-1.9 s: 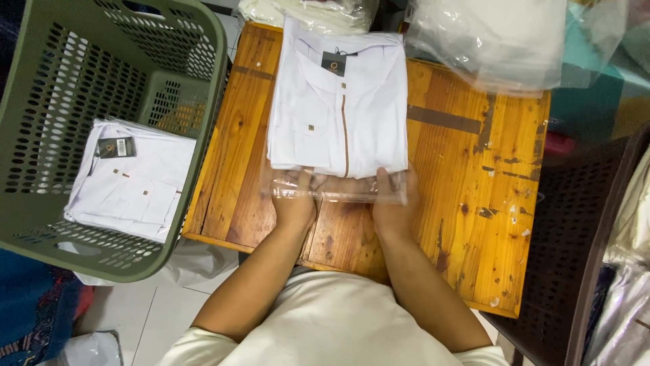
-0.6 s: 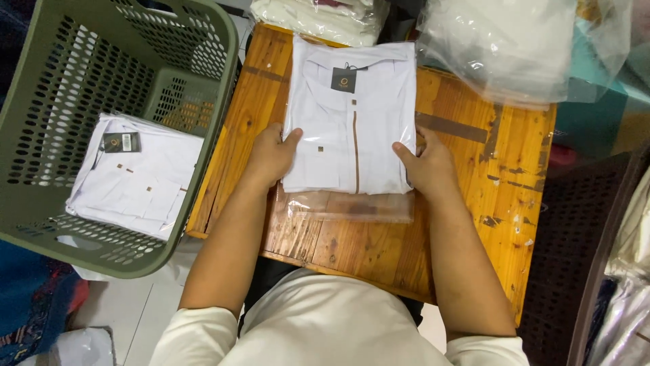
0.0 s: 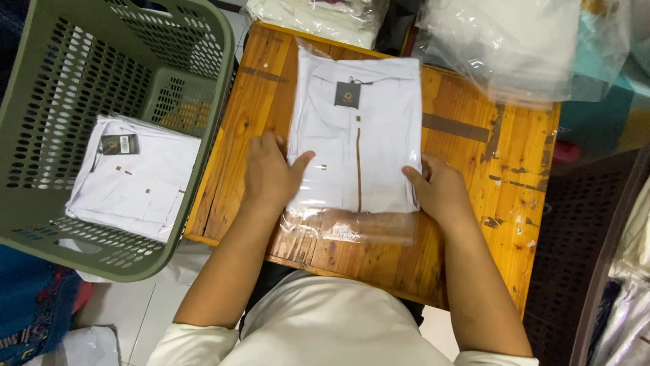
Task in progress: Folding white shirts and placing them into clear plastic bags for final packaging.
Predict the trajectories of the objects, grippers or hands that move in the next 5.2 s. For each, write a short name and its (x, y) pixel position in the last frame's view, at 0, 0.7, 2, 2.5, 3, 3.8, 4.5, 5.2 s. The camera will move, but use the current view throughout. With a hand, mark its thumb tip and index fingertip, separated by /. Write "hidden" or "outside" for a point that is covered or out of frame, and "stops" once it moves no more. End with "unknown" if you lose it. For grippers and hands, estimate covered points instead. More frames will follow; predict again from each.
folded white shirt in clear plastic bag: (355, 140) (356, 147) (359, 165) (357, 170) (352, 150) (356, 137) stops
left hand: (310, 156)/(280, 143) (346, 142)/(312, 96) (303, 103)/(312, 88) (310, 96)/(315, 95) (278, 72)/(303, 82) (302, 119)/(321, 120) (325, 125)/(338, 120) (316, 122)/(330, 116)
right hand: (405, 169)/(417, 160) (361, 155)/(390, 119) (434, 108)/(432, 90) (419, 107)/(417, 97) (424, 111)/(426, 98) (359, 258)/(367, 222) (365, 230)/(374, 196) (351, 213)/(359, 185)

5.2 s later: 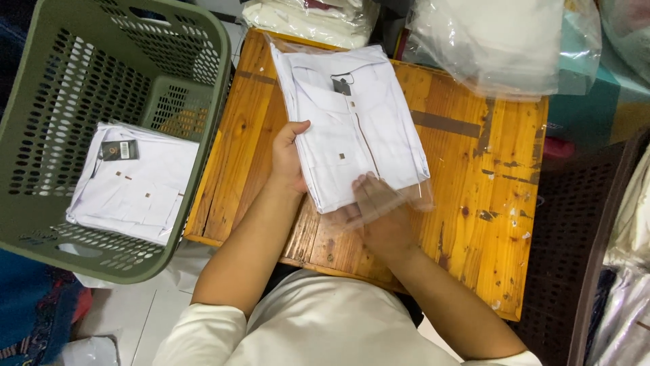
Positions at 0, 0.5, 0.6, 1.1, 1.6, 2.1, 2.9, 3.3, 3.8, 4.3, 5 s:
folded white shirt in clear plastic bag: (353, 130) (351, 128) (350, 129) (345, 123) (341, 123) (335, 124) (343, 161) (340, 161) (343, 163) (351, 164) (352, 146)
left hand: (312, 120)/(325, 114) (314, 125)/(328, 118) (313, 125)/(328, 118) (307, 128)/(324, 120) (311, 135)/(267, 100) (331, 139)/(308, 105) (326, 120)/(302, 89) (331, 124)/(286, 90) (282, 93)/(268, 82) (284, 92)/(293, 97) (292, 120)/(302, 122)
right hand: (348, 209)/(356, 180) (334, 204)/(331, 158) (334, 200)/(329, 157) (335, 192)/(320, 149) (387, 226)/(372, 220) (376, 151)/(372, 126) (367, 133)/(374, 106) (341, 124)/(363, 90) (386, 86)/(403, 69) (405, 92)/(401, 84) (405, 104)/(408, 90)

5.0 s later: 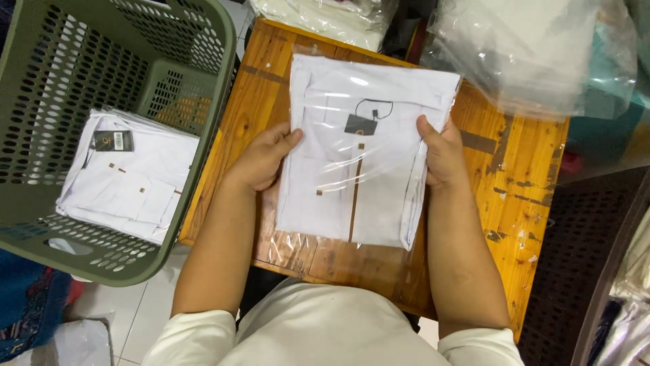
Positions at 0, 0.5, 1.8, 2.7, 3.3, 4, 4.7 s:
folded white shirt in clear plastic bag: (360, 158) (345, 147) (352, 145) (345, 146) stops
left hand: (298, 128)/(307, 129) (288, 106)/(304, 113) (267, 136)/(310, 132) (303, 152)/(276, 109) (329, 158)/(308, 115) (335, 121)/(306, 78) (330, 133)/(312, 88)
right hand: (419, 118)/(423, 101) (343, 186)/(371, 133) (287, 209)/(279, 171) (360, 185)/(362, 161) (359, 165)/(379, 130) (361, 117)/(389, 87) (377, 123)/(396, 87)

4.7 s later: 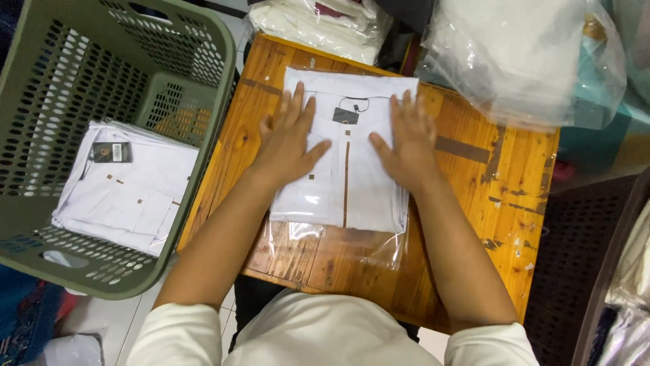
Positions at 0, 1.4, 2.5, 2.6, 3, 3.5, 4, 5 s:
folded white shirt in clear plastic bag: (343, 155) (345, 156) (333, 169) (330, 175) (339, 161) (342, 171) (336, 167) (332, 177)
left hand: (329, 143)/(311, 100) (325, 192)/(322, 149) (275, 185)/(294, 168) (287, 178)/(305, 156) (403, 73)/(395, 81) (404, 109)/(394, 107) (402, 153)/(408, 129) (409, 183)/(406, 140)
right hand: (375, 134)/(393, 99) (358, 198)/(370, 158) (375, 253)/(382, 200) (376, 248)/(375, 194) (401, 237)/(371, 240) (375, 250)/(364, 236) (378, 196)/(392, 166) (417, 188)/(423, 176)

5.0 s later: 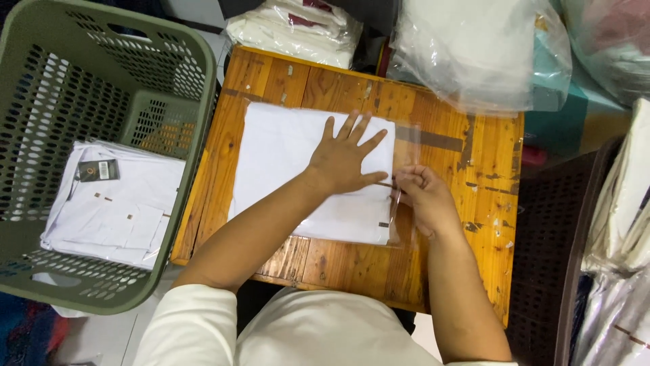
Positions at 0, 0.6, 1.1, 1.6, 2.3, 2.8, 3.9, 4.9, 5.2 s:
left hand: (388, 172)/(383, 132) (393, 179)/(388, 138) (390, 194)/(393, 171) (405, 128)/(408, 119) (407, 121)/(412, 124) (406, 124)/(412, 124) (409, 127)/(413, 123) (408, 131)/(413, 122) (399, 127)/(398, 128)
right hand: (398, 177)/(403, 166) (384, 186)/(390, 167) (416, 182)/(433, 175) (417, 134)/(423, 126) (426, 128)/(428, 121) (418, 129)/(416, 121) (419, 124)/(418, 121) (514, 129)/(515, 128) (523, 135)/(547, 137)

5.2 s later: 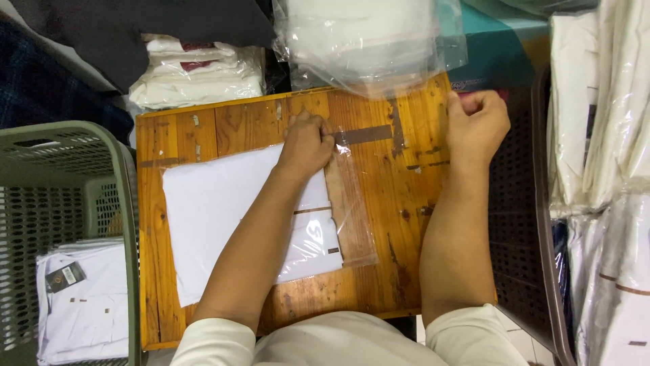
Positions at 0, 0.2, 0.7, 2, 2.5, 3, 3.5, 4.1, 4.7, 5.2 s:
folded white shirt in clear plastic bag: (259, 220) (259, 222) (258, 220) (297, 234) (298, 231) (297, 234) (297, 235) (296, 239) (293, 243) (291, 246)
left hand: (326, 136)/(326, 137) (315, 138)/(313, 133) (312, 166)/(312, 138) (216, 163)/(222, 160) (221, 161)/(224, 160) (224, 169)/(221, 159) (218, 163)/(219, 157) (216, 174)/(219, 166) (212, 187)/(216, 180) (213, 195)/(213, 185)
right hand: (452, 99)/(474, 93) (433, 91)/(480, 54) (344, 141)/(350, 126) (336, 137)/(332, 138) (332, 137)/(336, 134) (330, 144)/(332, 128) (346, 135)/(341, 127) (341, 142)/(335, 131) (343, 150)/(332, 145) (342, 167)/(332, 164)

